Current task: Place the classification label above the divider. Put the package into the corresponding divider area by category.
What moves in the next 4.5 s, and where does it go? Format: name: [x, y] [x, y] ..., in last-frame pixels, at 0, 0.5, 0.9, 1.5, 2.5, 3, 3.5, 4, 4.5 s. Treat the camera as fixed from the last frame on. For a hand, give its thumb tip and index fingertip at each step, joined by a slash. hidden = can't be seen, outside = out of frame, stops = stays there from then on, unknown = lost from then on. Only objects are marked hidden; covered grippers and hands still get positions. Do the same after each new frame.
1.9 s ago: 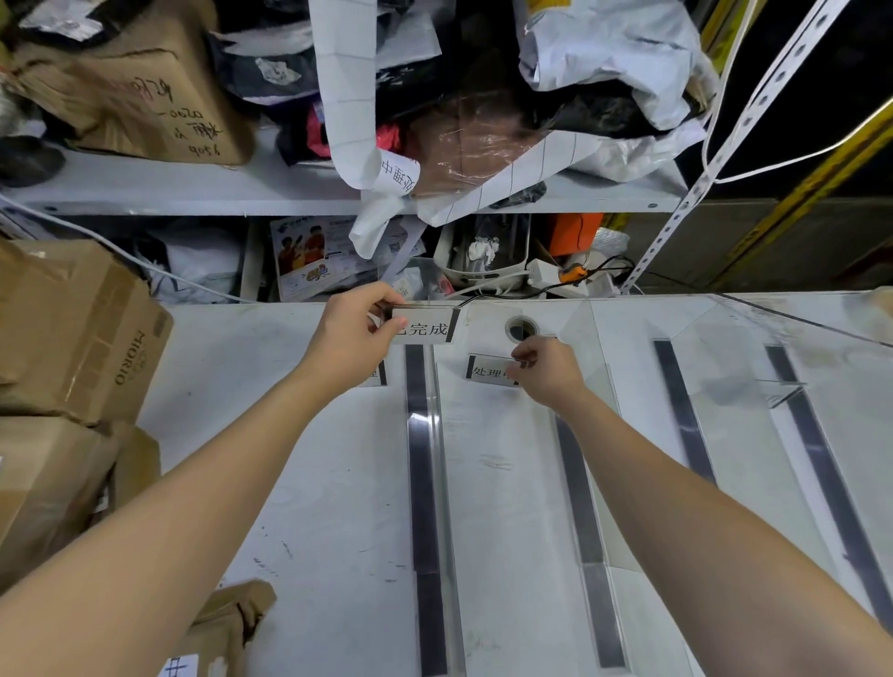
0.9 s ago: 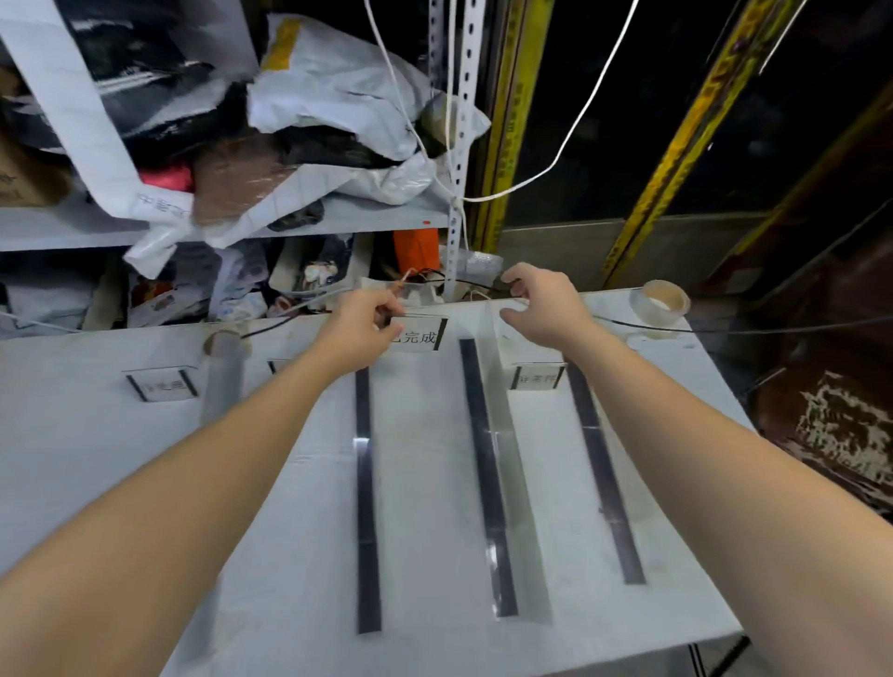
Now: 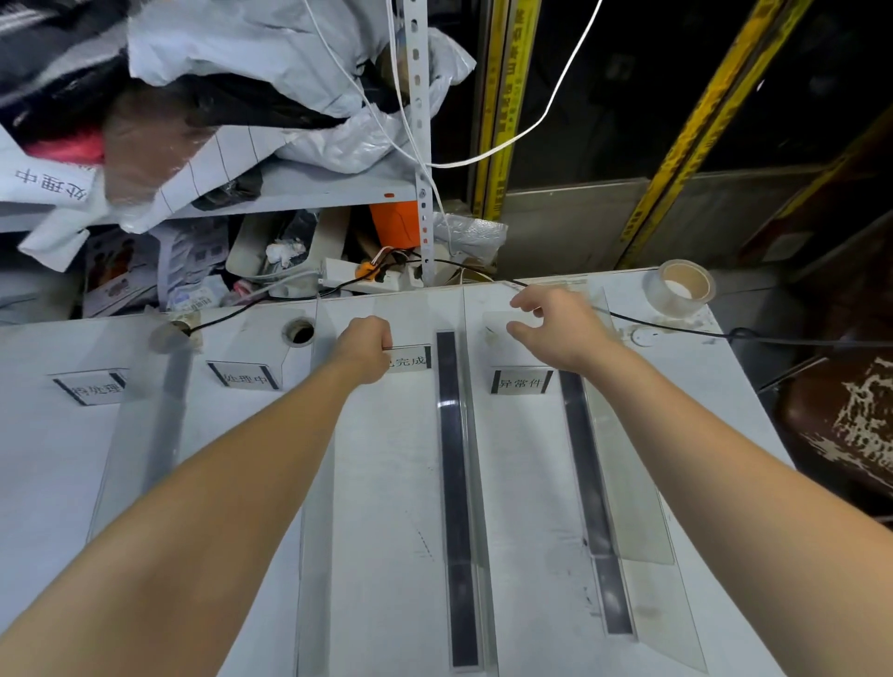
left hand: [375, 356]/[383, 355] [315, 319]/[319, 284] [92, 401]/[54, 346] outside outside outside outside outside outside
right hand: [508, 318]/[511, 298] [447, 309]/[448, 280] [223, 363]/[230, 324] outside outside outside outside outside outside

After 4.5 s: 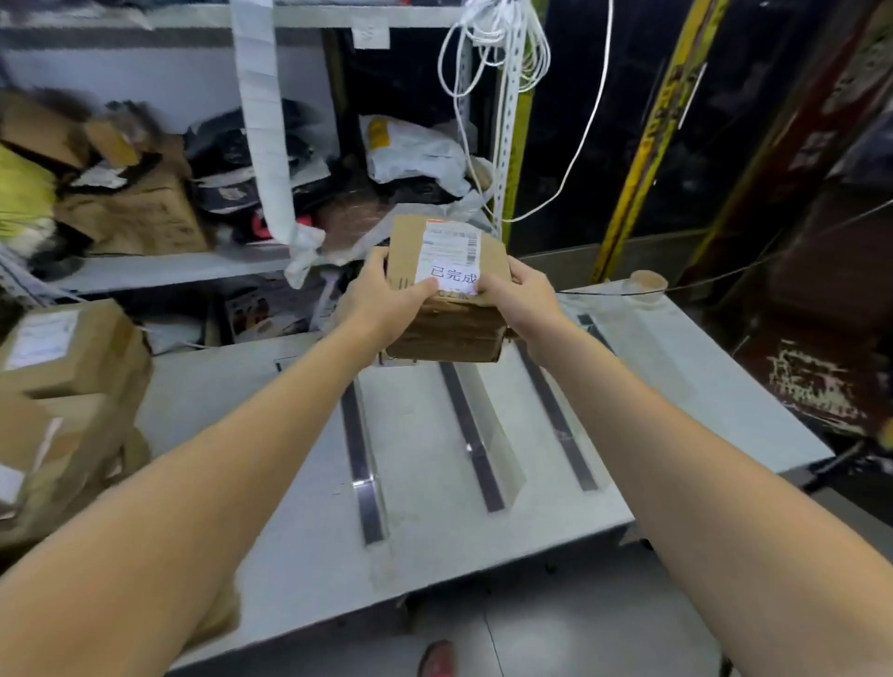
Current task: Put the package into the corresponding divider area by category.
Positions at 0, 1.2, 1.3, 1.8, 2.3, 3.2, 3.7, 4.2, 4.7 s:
squarish cardboard box labeled 已完成: [446, 285] [518, 338] [517, 339] [509, 351] stops
left hand: [435, 276]/[402, 253] [518, 341]/[485, 328] [516, 343]/[484, 331] [510, 363]/[486, 359] [500, 305]/[462, 299] [85, 439]/[40, 422] outside outside outside
right hand: [477, 282]/[478, 259] [538, 334]/[540, 318] [536, 338]/[537, 319] [536, 357]/[538, 330] [525, 312]/[521, 288] [204, 399]/[197, 348] outside outside outside

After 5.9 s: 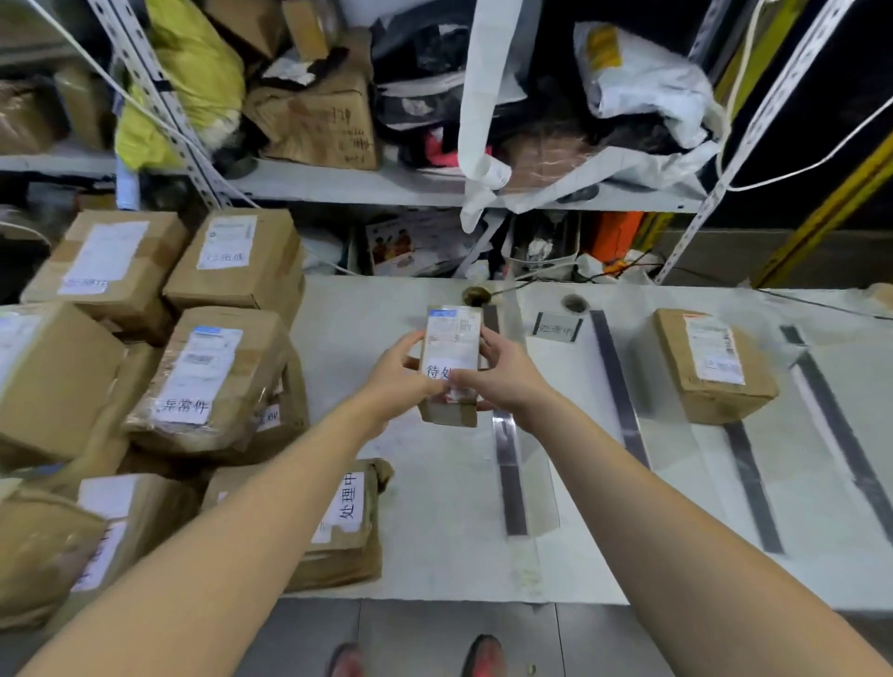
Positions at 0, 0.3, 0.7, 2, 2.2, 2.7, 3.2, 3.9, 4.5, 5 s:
wide taped box labeled 已完成: [38, 558] [38, 558] [38, 558] [38, 558] outside outside [137, 480] [619, 514] [748, 442] [819, 438]
left hand: [448, 388]/[435, 334] [446, 394]/[438, 348] [443, 387]/[439, 341] outside outside outside [13, 506]/[16, 441] [594, 511]/[545, 440] [732, 410]/[694, 372] [829, 424]/[768, 384]
right hand: [451, 381]/[455, 334] [454, 389]/[452, 349] [453, 381]/[461, 346] outside outside/[21, 487] outside/[19, 455] [171, 500]/[240, 441] [761, 527]/[745, 490] [858, 439]/[856, 419] outside

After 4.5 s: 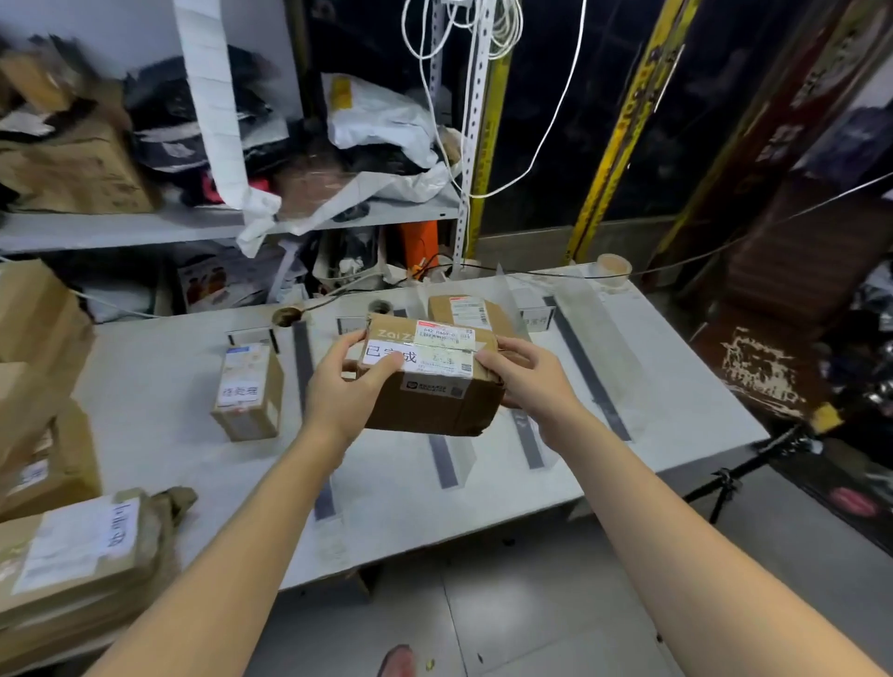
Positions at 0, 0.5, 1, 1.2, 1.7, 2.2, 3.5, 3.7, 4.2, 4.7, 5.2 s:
wide taped box labeled 已完成: [430, 374] [489, 368] [496, 380] [494, 380] [491, 386] stops
left hand: [393, 350]/[371, 329] [487, 349]/[456, 331] [493, 360]/[472, 344] [488, 373]/[479, 353] [488, 386]/[475, 370] [478, 360]/[449, 339] outside outside outside outside outside
right hand: [480, 352]/[487, 340] [545, 344]/[545, 330] [544, 352]/[541, 341] [537, 352]/[537, 337] [532, 366]/[531, 352] [527, 353]/[527, 332] [7, 398]/[14, 336] outside outside outside outside

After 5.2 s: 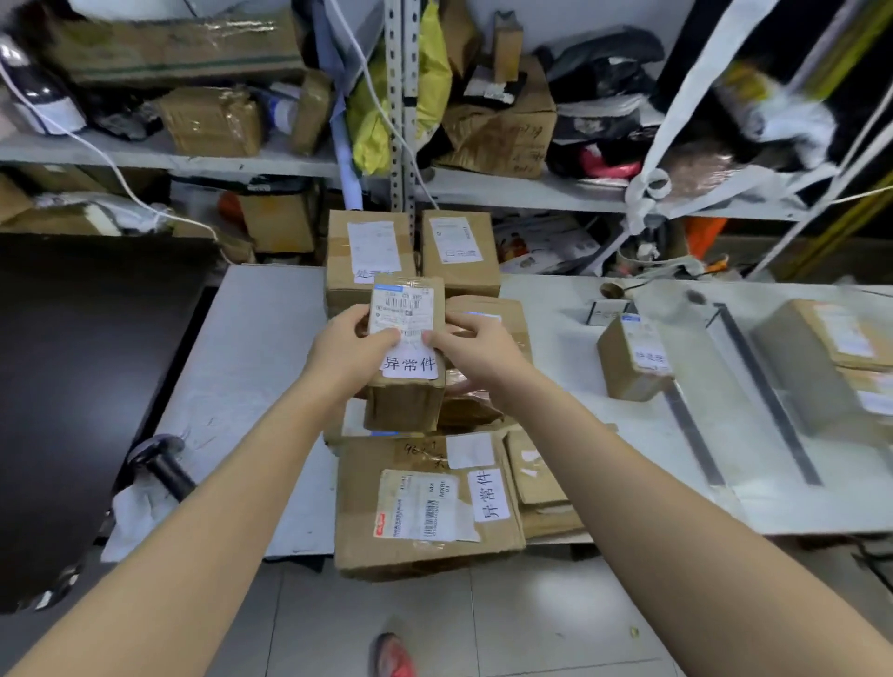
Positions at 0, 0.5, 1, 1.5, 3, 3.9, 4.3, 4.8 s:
narrow box labeled 异常件: [406, 349] [678, 360] outside outside outside outside stops
left hand: [394, 327]/[388, 305] [650, 332]/[636, 302] outside outside outside outside/[871, 259] [768, 339]/[711, 299] [569, 329]/[520, 293]
right hand: [428, 336]/[431, 317] [696, 349]/[712, 330] outside outside outside outside [847, 314]/[821, 266] [644, 298]/[624, 256]

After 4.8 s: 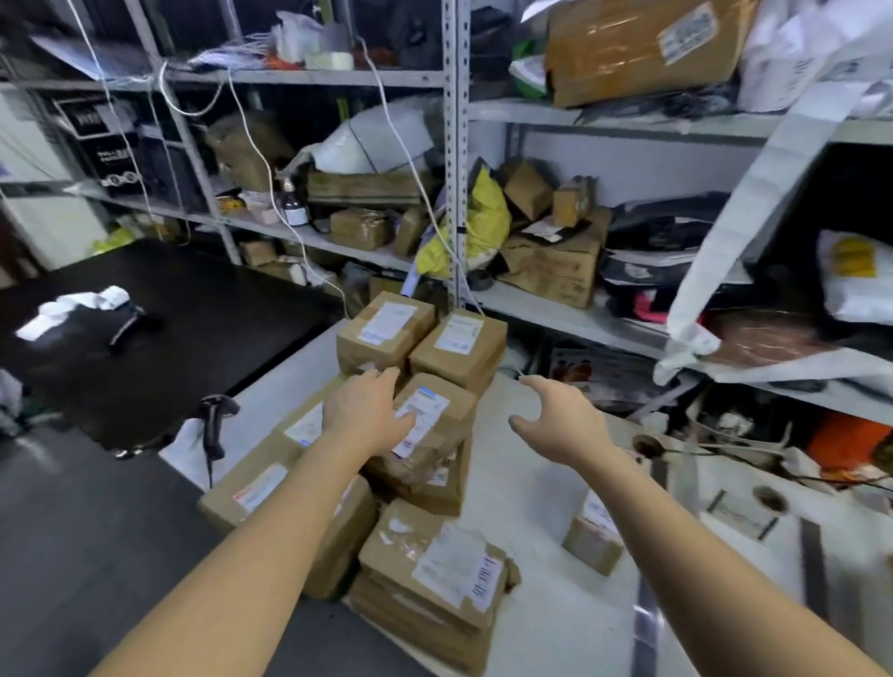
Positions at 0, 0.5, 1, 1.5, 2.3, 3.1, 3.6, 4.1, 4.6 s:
taped cardboard box labeled 处理中: [385, 331] [385, 331] [382, 325] [375, 313] [433, 365] [888, 610] [846, 617] [814, 619] [808, 607]
left hand: [416, 404]/[397, 364] [364, 338]/[355, 323] [370, 328]/[366, 319] [362, 317]/[364, 299] [433, 369]/[430, 326] [885, 613]/[811, 519] [840, 626]/[776, 552] [793, 644]/[768, 593] [791, 616]/[756, 558]
right hand: [511, 411]/[520, 370] [427, 343]/[434, 317] [379, 331]/[413, 321] [373, 322]/[412, 315] [446, 396]/[497, 377] outside [883, 654]/outside [835, 651]/[850, 625] [831, 636]/[828, 607]

